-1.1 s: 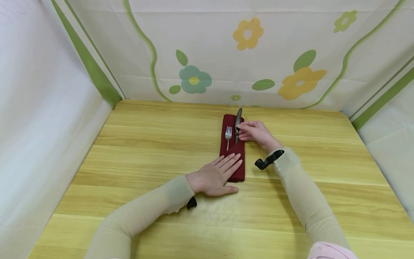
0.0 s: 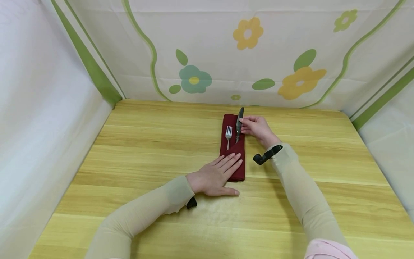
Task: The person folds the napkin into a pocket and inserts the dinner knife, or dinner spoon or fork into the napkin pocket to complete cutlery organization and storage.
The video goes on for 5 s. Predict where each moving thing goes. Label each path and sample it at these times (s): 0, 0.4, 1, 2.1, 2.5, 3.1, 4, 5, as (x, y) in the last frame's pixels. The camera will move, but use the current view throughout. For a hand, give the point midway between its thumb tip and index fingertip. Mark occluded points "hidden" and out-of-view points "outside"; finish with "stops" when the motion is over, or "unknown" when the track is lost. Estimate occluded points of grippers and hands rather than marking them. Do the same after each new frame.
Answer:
dinner knife: (239, 127) (238, 130) (239, 132) (237, 133) (238, 135) (239, 136) (238, 136) (237, 134)
right hand: (240, 120) (240, 122) (240, 126) (240, 123) (240, 125) (243, 129) (244, 127) unknown

